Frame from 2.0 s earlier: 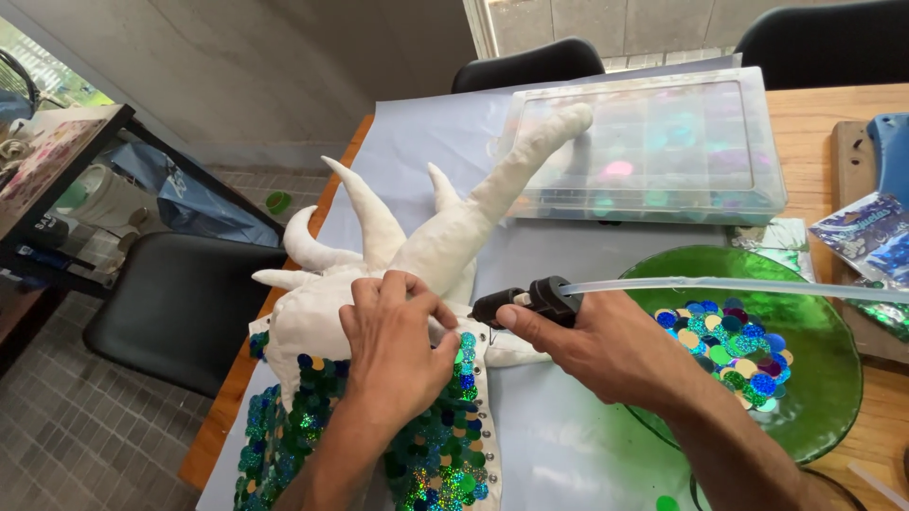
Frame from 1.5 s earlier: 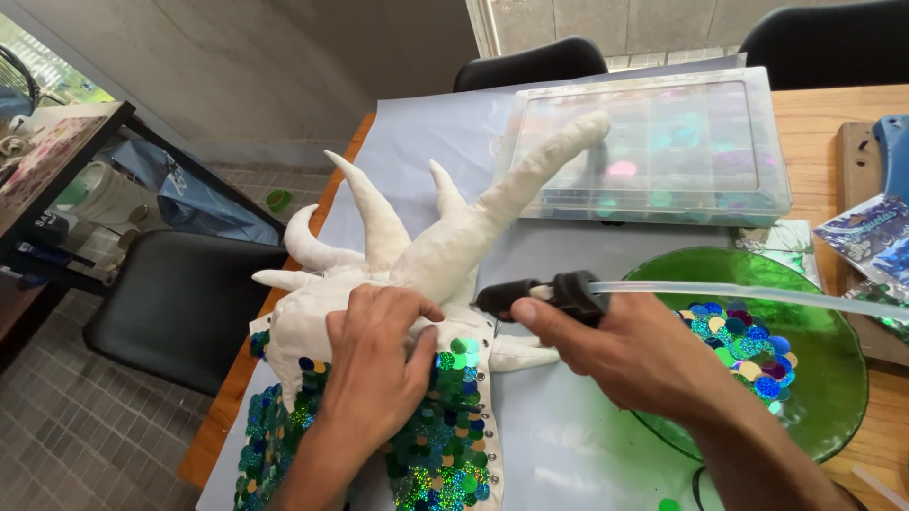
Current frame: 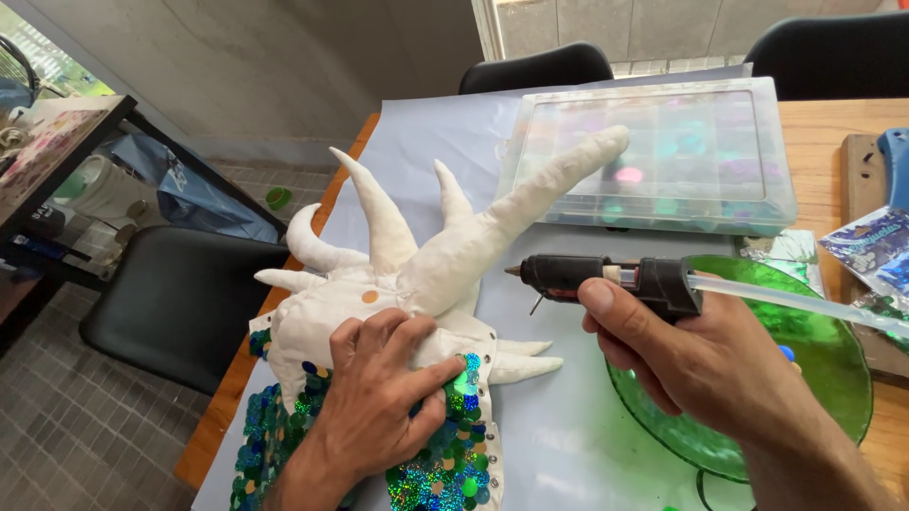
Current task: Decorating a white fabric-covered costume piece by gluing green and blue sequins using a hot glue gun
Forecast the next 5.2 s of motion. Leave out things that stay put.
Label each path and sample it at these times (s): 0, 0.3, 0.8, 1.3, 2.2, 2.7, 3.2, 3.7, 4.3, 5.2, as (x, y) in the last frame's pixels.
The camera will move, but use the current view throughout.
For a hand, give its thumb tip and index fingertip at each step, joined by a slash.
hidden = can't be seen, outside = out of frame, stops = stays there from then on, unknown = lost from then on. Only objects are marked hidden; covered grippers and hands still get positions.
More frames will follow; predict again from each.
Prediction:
black hot glue gun: (611, 280) (612, 278) (644, 270) (661, 273) (867, 255) (870, 269) (798, 274) (510, 335) (498, 330) (508, 316)
teal sequin: hidden hidden hidden hidden hidden hidden (637, 348) hidden hidden (435, 346)
left hand: (438, 392)/(459, 368) (438, 393)/(459, 361) (436, 390)/(456, 360) (442, 396)/(452, 364) (677, 347)/(689, 342) (733, 348)/(729, 338) (622, 348)/(635, 342) (419, 350)/(421, 346) (412, 347)/(428, 350) (423, 364)/(423, 359)
right hand: (591, 283)/(590, 336) (593, 282)/(598, 339) (618, 271)/(612, 342) (635, 271)/(593, 320) (871, 248)/(801, 301) (873, 266)/(778, 330) (776, 270)/(741, 342) (489, 327)/(538, 391) (475, 328)/(527, 381) (486, 312)/(526, 370)

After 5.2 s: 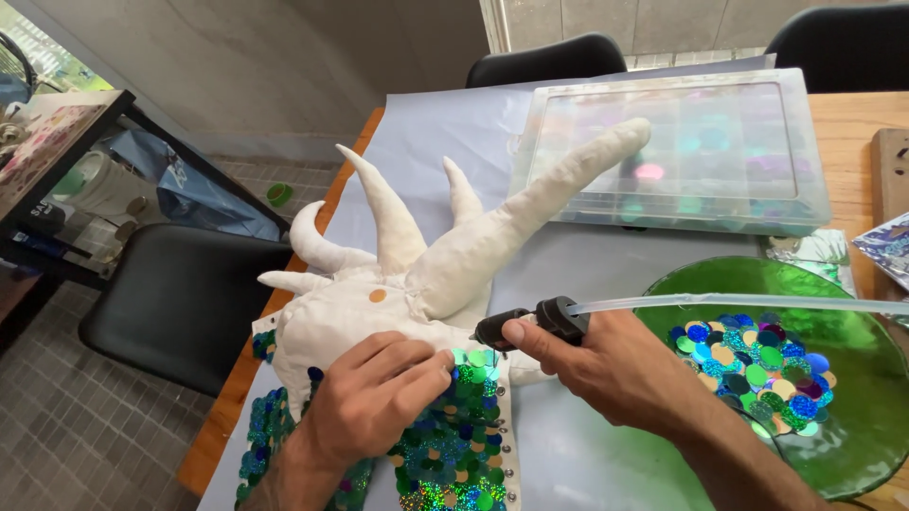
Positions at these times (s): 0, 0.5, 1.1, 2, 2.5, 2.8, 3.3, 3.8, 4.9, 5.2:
black hot glue gun: (533, 324) (538, 320) (542, 320) (561, 301) (566, 301) (569, 301) (623, 286) (872, 267) (818, 257) (871, 250)
left hand: (445, 376)/(445, 371) (458, 366)/(461, 366) (459, 343)/(457, 357) (427, 394)/(464, 356) (431, 395)/(464, 354) (432, 397)/(464, 350) (429, 399)/(460, 364) (478, 386)/(493, 350) (693, 354)/(706, 348) (670, 374)/(720, 357)
right hand: (510, 319)/(552, 381) (515, 316)/(554, 376) (520, 315)/(558, 374) (548, 296)/(571, 368) (551, 297)/(574, 368) (554, 295)/(579, 369) (614, 277)/(610, 345) (862, 250)/(804, 344) (818, 236)/(771, 321) (857, 233)/(819, 329)

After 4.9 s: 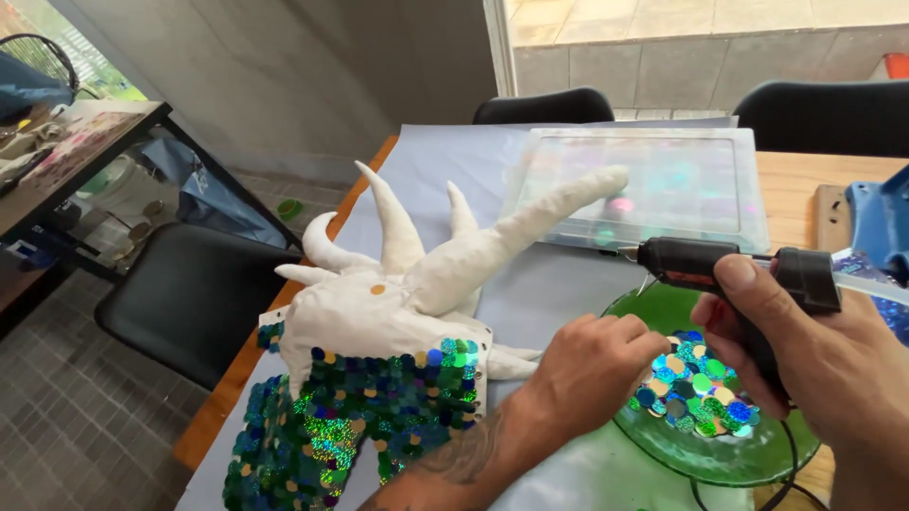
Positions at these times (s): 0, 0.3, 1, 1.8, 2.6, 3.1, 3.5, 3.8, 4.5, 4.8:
black hot glue gun: (731, 270) (764, 263) (747, 271) (690, 280) (623, 311) (590, 326) (523, 331) (497, 326) (482, 329) (482, 328)
green sequin: hidden hidden hidden (631, 354) (562, 446) (500, 445) (448, 423) (420, 407) (403, 393) (407, 370)
gold sequin: hidden hidden hidden (635, 346) (578, 446) (577, 485) stops
left hand: (648, 360)/(658, 355) (630, 381)/(674, 368) (710, 392)/(720, 400) (632, 353)/(627, 346) (566, 444)/(571, 433) (497, 437)/(509, 436) (445, 428)/(448, 409) (413, 404)/(419, 404) (398, 389)/(402, 386) (403, 379)/(405, 363)
right hand: (730, 253)/(699, 322) (753, 249)/(730, 327) (734, 259)/(719, 336) (649, 321)/(647, 310) (590, 359)/(601, 362) (557, 369)/(552, 361) (519, 336)/(524, 406) (494, 331)/(505, 395) (469, 326)/(509, 379) (468, 323)/(508, 380)

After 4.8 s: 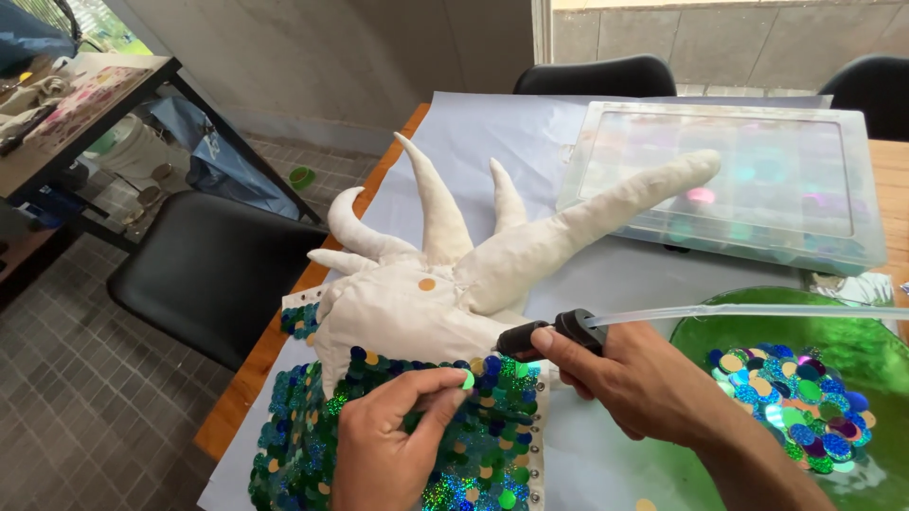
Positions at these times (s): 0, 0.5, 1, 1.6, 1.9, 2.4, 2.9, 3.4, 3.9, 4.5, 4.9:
black hot glue gun: (554, 335) (553, 335) (568, 327) (584, 319) (591, 321) (597, 324) (606, 326) (636, 309) (693, 318) outside outside
green sequin: (467, 380) (483, 367) (495, 349) (494, 349) (495, 349) (497, 347) (499, 343) hidden hidden hidden hidden
left hand: (463, 391)/(465, 372) (481, 369)/(476, 358) (491, 357)/(490, 355) (477, 363)/(489, 358) (460, 370)/(495, 355) (463, 367)/(497, 352) (461, 368)/(496, 346) (465, 351)/(490, 312) (494, 345)/(484, 269) (585, 353)/(586, 328) (783, 385)/(787, 377)
right hand: (537, 329)/(584, 397) (536, 331)/(586, 394) (548, 322)/(593, 382) (571, 316)/(625, 381) (579, 317)/(635, 390) (585, 321)/(634, 395) (595, 322)/(641, 398) (627, 307)/(654, 390) (694, 314)/(679, 384) outside outside

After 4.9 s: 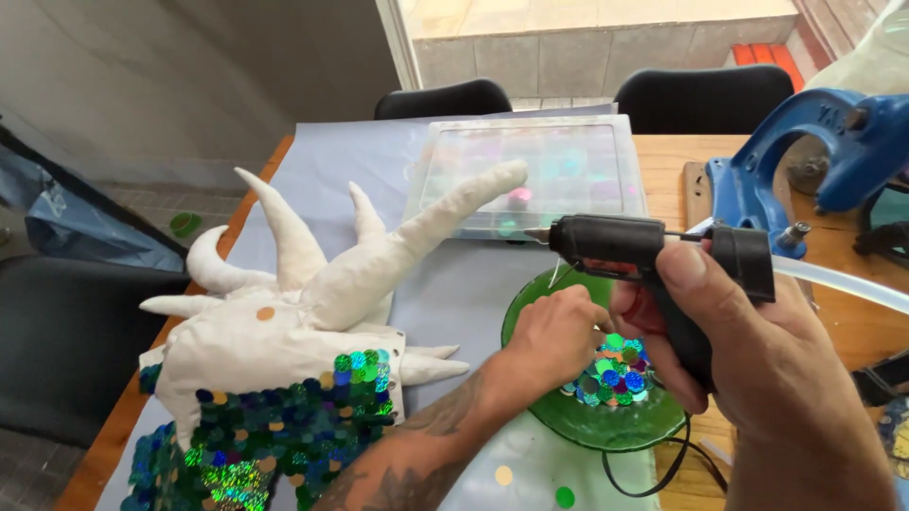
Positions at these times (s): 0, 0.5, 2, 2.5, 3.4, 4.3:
black hot glue gun: (656, 253) (646, 251) (567, 271) (522, 288) (391, 353) (384, 350)
green glitter sequin: hidden hidden (510, 414) (475, 463) (295, 400) (302, 374)
left hand: (602, 338)/(606, 332) (621, 395)/(608, 347) (501, 415)/(509, 410) (477, 462)/(473, 467) (304, 417)/(296, 390) (292, 392)/(303, 383)
right hand: (669, 242)/(618, 312) (652, 245)/(609, 311) (565, 264)/(540, 313) (521, 284)/(494, 314) (404, 378)/(379, 368) (369, 361)/(430, 385)

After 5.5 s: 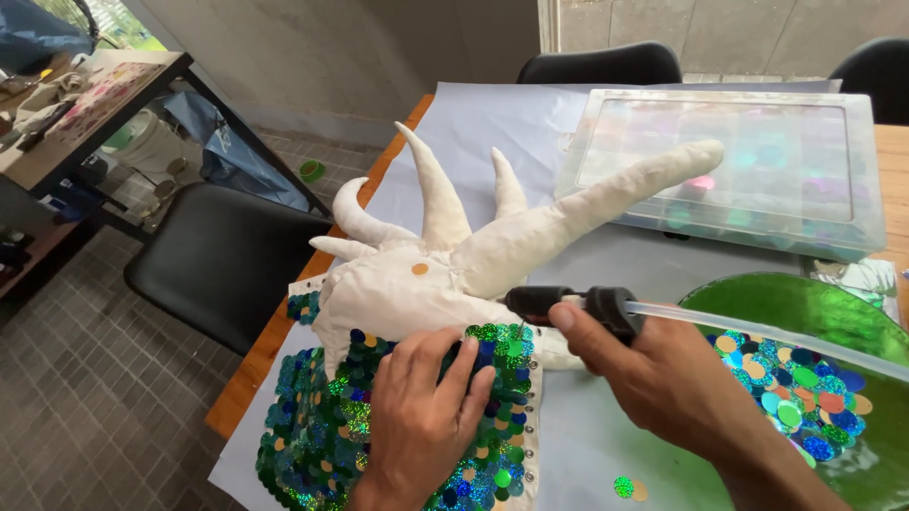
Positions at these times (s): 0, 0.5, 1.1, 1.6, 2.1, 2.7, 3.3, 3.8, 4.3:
black hot glue gun: (571, 308) (620, 297) (643, 290) (643, 296) (616, 312) (539, 333) (530, 340) (526, 339) (530, 333)
turquoise glitter sequin: (623, 487) (623, 487) (623, 487) hidden hidden (448, 386) (436, 385) (439, 364) (445, 353)
left hand: (491, 366)/(472, 343) (458, 374)/(474, 336) (575, 447)/(567, 440) (618, 474)/(615, 481) (609, 479)/(614, 476) (445, 394)/(435, 377) (432, 378)/(429, 377) (441, 380)/(439, 364) (445, 371)/(445, 362)
right hand: (566, 314)/(594, 371) (609, 293)/(623, 371) (643, 287)/(636, 351) (642, 294)/(609, 333) (607, 317)/(626, 388) (532, 334)/(560, 392) (524, 355)/(562, 385) (509, 350)/(554, 389) (517, 344)/(565, 384)

